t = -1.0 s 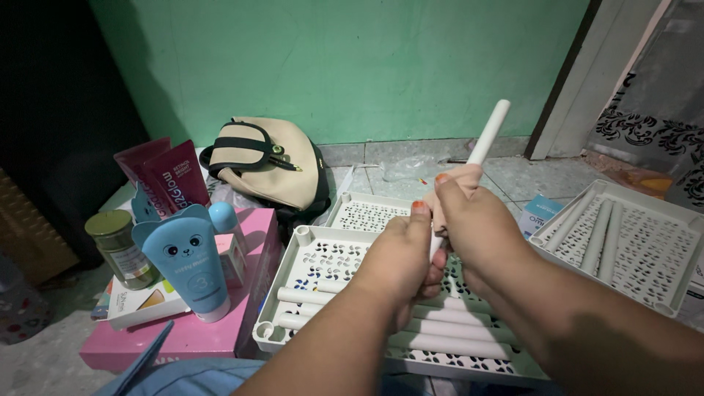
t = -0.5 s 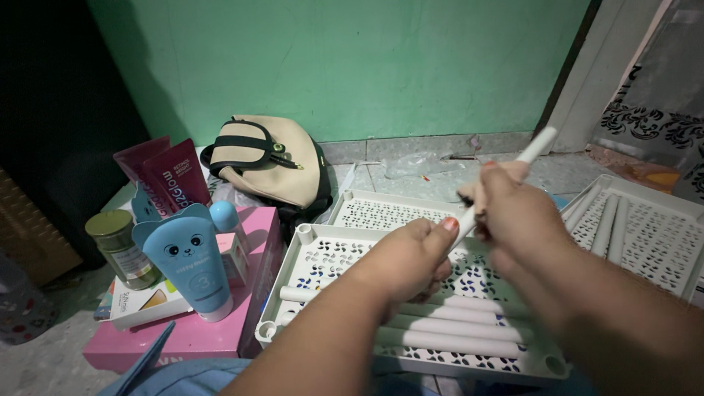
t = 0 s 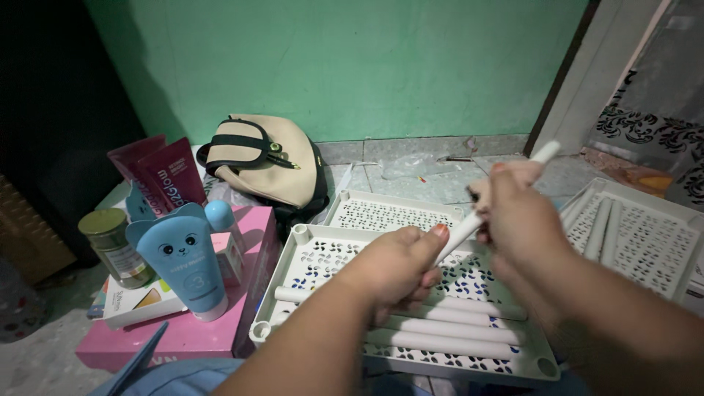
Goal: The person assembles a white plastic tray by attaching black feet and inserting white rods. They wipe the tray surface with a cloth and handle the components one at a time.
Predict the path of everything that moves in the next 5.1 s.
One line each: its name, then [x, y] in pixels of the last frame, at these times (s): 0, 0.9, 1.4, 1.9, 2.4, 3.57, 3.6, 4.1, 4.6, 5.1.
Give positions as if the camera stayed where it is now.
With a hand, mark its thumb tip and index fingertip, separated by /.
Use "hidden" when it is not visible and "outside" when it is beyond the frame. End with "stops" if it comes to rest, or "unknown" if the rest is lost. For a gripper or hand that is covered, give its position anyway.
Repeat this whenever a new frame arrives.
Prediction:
white plastic rod: [474, 221] [389, 238] [356, 222] [401, 230] [405, 225] [420, 209] [419, 211] [434, 211] [461, 204] [429, 216]
pale pink cloth: [506, 181] [382, 231] [394, 259] [397, 232] [413, 236] [424, 168] [425, 168] [460, 155] [504, 153] [397, 167]
left hand: [443, 227]/[438, 255] [355, 182]/[369, 177] [294, 176]/[306, 170] [358, 178]/[364, 175] [350, 183]/[350, 173] [423, 208]/[426, 226] [420, 210]/[424, 227] [427, 203]/[436, 235] [437, 225]/[424, 240] [360, 156]/[398, 167]
right hand: [497, 167]/[481, 188] [365, 244]/[380, 257] [374, 259]/[391, 288] [367, 236]/[400, 268] [387, 245]/[424, 269] [417, 159]/[413, 190] [417, 159]/[413, 191] [461, 139]/[440, 157] [499, 131]/[485, 149] [381, 155]/[396, 201]

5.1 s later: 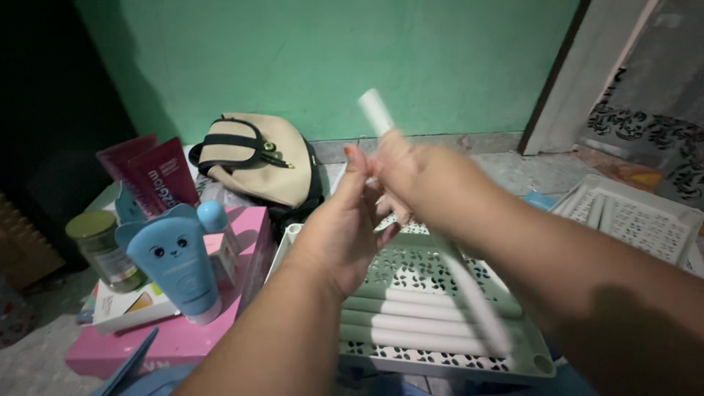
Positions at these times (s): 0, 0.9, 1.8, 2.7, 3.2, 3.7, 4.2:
white plastic rod: [429, 215] [368, 203] [363, 213] [360, 207] [387, 207] [358, 197] [394, 206]
pale pink cloth: [396, 165] [412, 229] [388, 234] [428, 251] [387, 218] [416, 226] [422, 224]
left hand: [358, 154]/[397, 165] [305, 170]/[314, 159] [292, 175]/[308, 171] [289, 172]/[301, 167] [333, 173]/[346, 166] [294, 169]/[303, 159] [336, 170]/[336, 161]
right hand: [380, 153]/[395, 200] [386, 246]/[415, 247] [358, 245]/[391, 259] [392, 259]/[424, 275] [355, 218]/[388, 229] [380, 240]/[409, 244] [387, 239]/[425, 243]

